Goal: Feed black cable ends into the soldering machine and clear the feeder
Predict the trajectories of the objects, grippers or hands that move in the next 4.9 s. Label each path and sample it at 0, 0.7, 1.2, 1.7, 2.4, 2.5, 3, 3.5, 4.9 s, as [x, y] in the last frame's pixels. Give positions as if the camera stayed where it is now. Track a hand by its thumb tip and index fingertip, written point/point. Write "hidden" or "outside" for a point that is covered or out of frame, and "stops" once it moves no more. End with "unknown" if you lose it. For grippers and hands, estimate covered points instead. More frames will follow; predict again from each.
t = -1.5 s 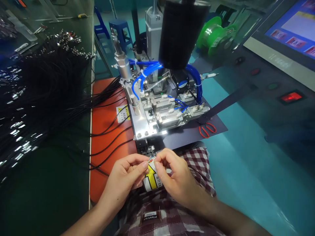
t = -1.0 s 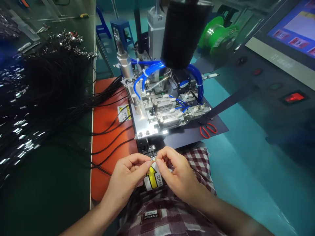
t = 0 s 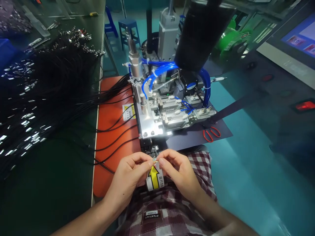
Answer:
right hand: [159, 159]/[158, 163] [156, 160]/[158, 165] [158, 161]/[159, 165] [157, 160]/[159, 165] [157, 160]/[161, 167] [158, 160]/[161, 167] [161, 159]/[165, 166] [160, 163]/[162, 167] [159, 163]/[160, 167]

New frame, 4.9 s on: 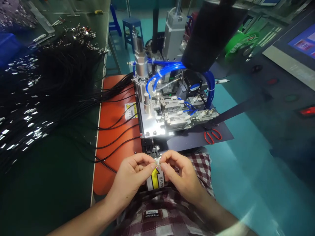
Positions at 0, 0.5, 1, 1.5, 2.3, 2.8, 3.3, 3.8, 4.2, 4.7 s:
black cable with stripped end: [157, 163] [157, 164] [158, 169] [157, 162] [157, 161] [159, 162] [156, 148] stops
left hand: [159, 163]/[156, 167] [159, 164]/[156, 169] [162, 169]/[157, 173] [159, 161]/[155, 167] [159, 160]/[155, 168] [161, 162]/[157, 166] [149, 151]/[157, 149] [148, 152]/[156, 147] [149, 153]/[157, 148] [151, 152]/[158, 149]
right hand: [160, 163]/[161, 166] [158, 162]/[161, 167] [158, 164]/[162, 168] [160, 163]/[162, 168] [160, 162]/[161, 167] [160, 159]/[164, 167] [160, 144]/[163, 150] stops

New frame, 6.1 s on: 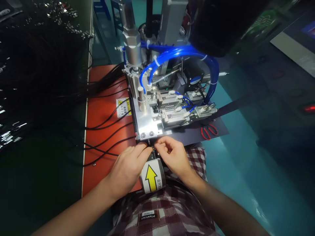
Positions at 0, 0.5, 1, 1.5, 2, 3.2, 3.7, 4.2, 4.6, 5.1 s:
right hand: [156, 145]/[156, 148] [160, 145]/[159, 149] [160, 145]/[160, 150] [160, 147]/[161, 152] [160, 149]/[162, 155] [157, 144]/[159, 150] stops

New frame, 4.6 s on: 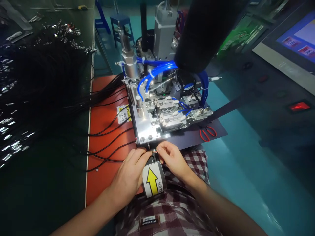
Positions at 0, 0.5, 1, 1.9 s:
left hand: [143, 162]/[152, 154] [144, 162]/[153, 152] [138, 162]/[148, 154] [131, 177]/[133, 160]
right hand: [155, 146]/[159, 152] [158, 144]/[160, 153] [156, 146]/[158, 153] [171, 143]/[166, 149]

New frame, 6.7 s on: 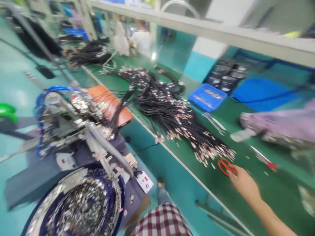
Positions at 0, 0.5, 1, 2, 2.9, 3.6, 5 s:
orange-handled scissors: [226, 168] [197, 161] [163, 154] [106, 152] [103, 151] [103, 148] [107, 152]

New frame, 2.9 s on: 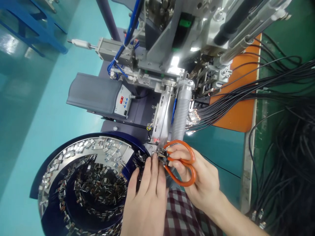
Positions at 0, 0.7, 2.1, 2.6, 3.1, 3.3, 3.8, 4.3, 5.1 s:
orange-handled scissors: [175, 162] [178, 158] [178, 170] [178, 167] [191, 166] [181, 152] [175, 148] [191, 161] [175, 173]
left hand: [165, 184]/[163, 163] [160, 179]/[162, 161] [161, 191]/[161, 173] [161, 186]/[161, 171] [161, 186]/[162, 166] [163, 187]/[164, 166] [162, 188]/[164, 167] [161, 189]/[160, 171] [159, 189]/[162, 173]
right hand: [177, 163]/[171, 159] [178, 158]/[173, 154] [177, 173]/[171, 166] [175, 166]/[171, 161] [192, 162]/[188, 161] [178, 149]/[179, 150] [172, 146]/[174, 147] [193, 156]/[189, 156] [178, 177]/[173, 171]

